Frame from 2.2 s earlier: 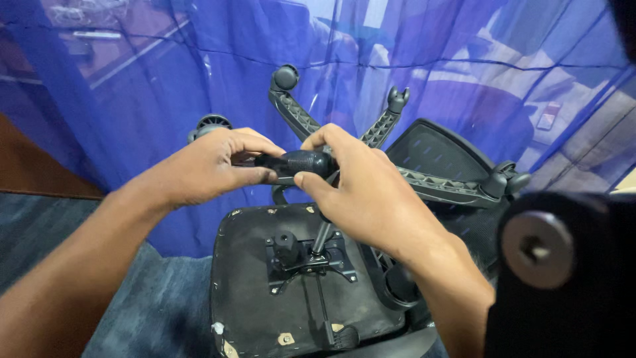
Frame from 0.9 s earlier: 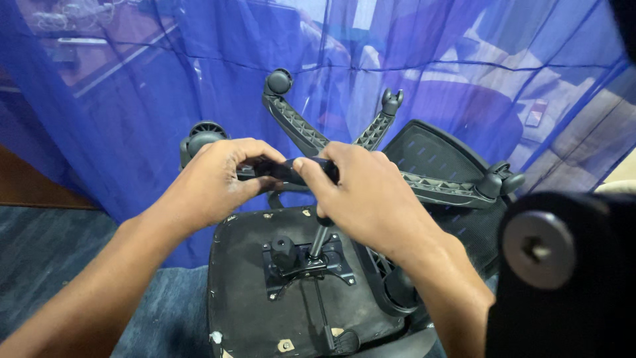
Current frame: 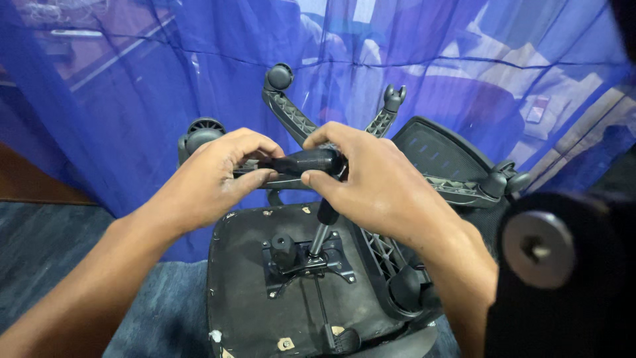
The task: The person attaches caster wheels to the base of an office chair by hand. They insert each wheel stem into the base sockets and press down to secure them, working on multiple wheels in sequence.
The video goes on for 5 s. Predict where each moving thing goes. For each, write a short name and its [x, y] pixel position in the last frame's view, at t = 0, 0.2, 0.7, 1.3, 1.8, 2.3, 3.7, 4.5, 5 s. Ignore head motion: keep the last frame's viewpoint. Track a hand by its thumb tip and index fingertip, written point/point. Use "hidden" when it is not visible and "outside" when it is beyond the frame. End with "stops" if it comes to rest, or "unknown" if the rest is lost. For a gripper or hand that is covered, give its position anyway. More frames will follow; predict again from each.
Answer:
left hand: [267, 178]/[279, 156] [279, 187]/[280, 156] [276, 191]/[281, 157] [275, 184]/[274, 159] [273, 182]/[274, 156] [278, 176]/[282, 155] [277, 184]/[280, 153] [274, 183]/[274, 157] [271, 182]/[276, 155]
right hand: [300, 173]/[310, 147] [304, 163]/[320, 183] [306, 170]/[322, 198] [299, 185]/[309, 159] [302, 169]/[316, 175] [305, 178]/[313, 148] [312, 179]/[322, 154] [318, 173]/[335, 195] [316, 171]/[333, 198]

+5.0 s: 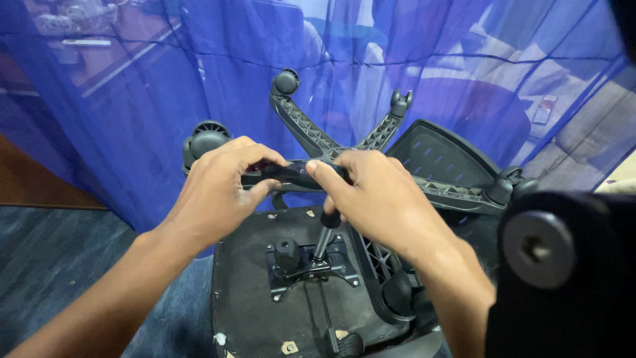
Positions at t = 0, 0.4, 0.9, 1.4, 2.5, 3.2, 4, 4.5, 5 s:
right hand: [320, 176]/[338, 202] [314, 178]/[328, 191] [315, 177]/[327, 199] [312, 174]/[334, 200] [310, 162]/[332, 191] [308, 175]/[319, 161] [305, 167]/[319, 200] [304, 167]/[325, 194] [307, 161]/[326, 191]

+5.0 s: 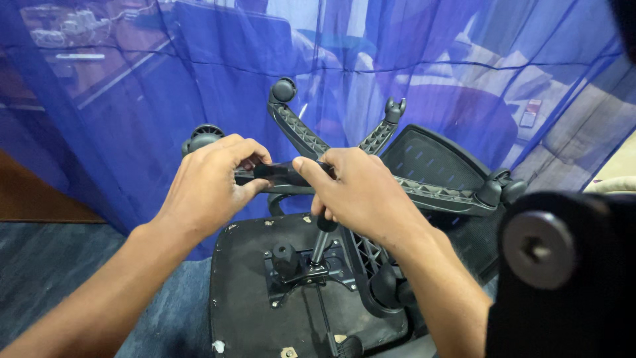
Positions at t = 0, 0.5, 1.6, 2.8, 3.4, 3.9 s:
black five-leg chair base with casters: [338, 173] [338, 173] [338, 173] [346, 177] stops
left hand: [265, 187]/[264, 161] [268, 187]/[265, 159] [268, 190]/[265, 165] [270, 190]/[266, 159] [268, 181]/[270, 161] [276, 185]/[279, 162]
right hand: [299, 168]/[319, 197] [303, 166]/[320, 192] [294, 193]/[318, 180] [301, 188]/[312, 172] [294, 182]/[301, 168] [298, 191]/[302, 177]

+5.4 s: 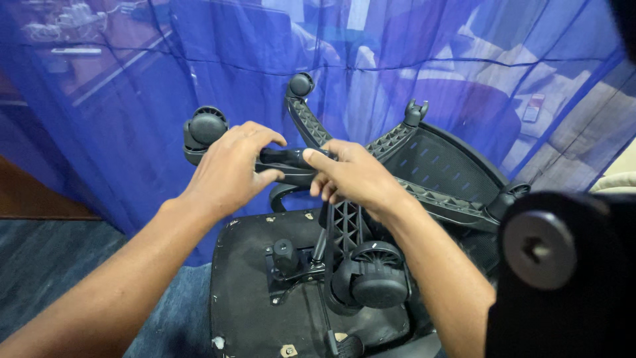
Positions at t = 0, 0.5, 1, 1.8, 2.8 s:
black-handled screwdriver: [295, 159] [293, 165] [289, 161] [289, 160] [461, 140]
left hand: [278, 175]/[279, 143] [271, 173]/[276, 155] [270, 164]/[272, 141] [269, 165]/[278, 146] [304, 177]/[303, 172]
right hand: [307, 153]/[310, 171] [296, 182]/[292, 163] [303, 149]/[307, 170] [286, 167]/[288, 161] [440, 144]/[438, 159]

